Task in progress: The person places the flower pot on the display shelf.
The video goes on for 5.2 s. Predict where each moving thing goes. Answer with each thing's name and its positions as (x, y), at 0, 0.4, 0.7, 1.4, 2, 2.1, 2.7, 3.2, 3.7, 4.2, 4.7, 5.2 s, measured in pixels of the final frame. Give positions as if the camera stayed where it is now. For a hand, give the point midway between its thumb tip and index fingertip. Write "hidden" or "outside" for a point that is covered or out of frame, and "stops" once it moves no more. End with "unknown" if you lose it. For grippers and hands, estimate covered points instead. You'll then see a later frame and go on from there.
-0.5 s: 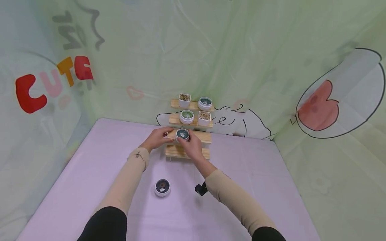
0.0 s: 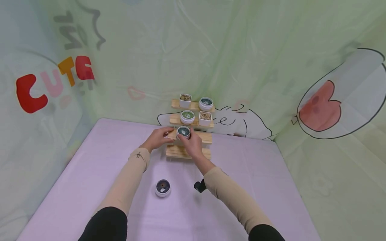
round white pot with dark plant: (163, 188) (163, 188) (163, 188) (163, 188) (163, 188) (163, 188) (163, 188) (163, 188) (163, 188) (168, 183) (182, 164) (196, 146)
right hand: (194, 130) (194, 130) (194, 129) (197, 135) (195, 155) (193, 160) (180, 180) (176, 184) (173, 183) (177, 178) (192, 161) (206, 143)

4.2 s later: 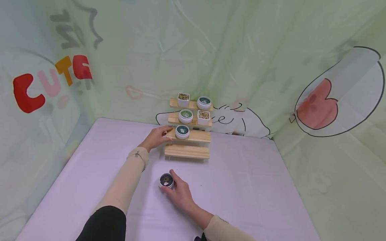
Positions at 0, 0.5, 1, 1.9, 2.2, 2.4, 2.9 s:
round white pot with dark plant: (166, 181) (181, 163) (195, 145) (202, 136) stops
right hand: (176, 177) (190, 160) (205, 142) (210, 133) (207, 134) stops

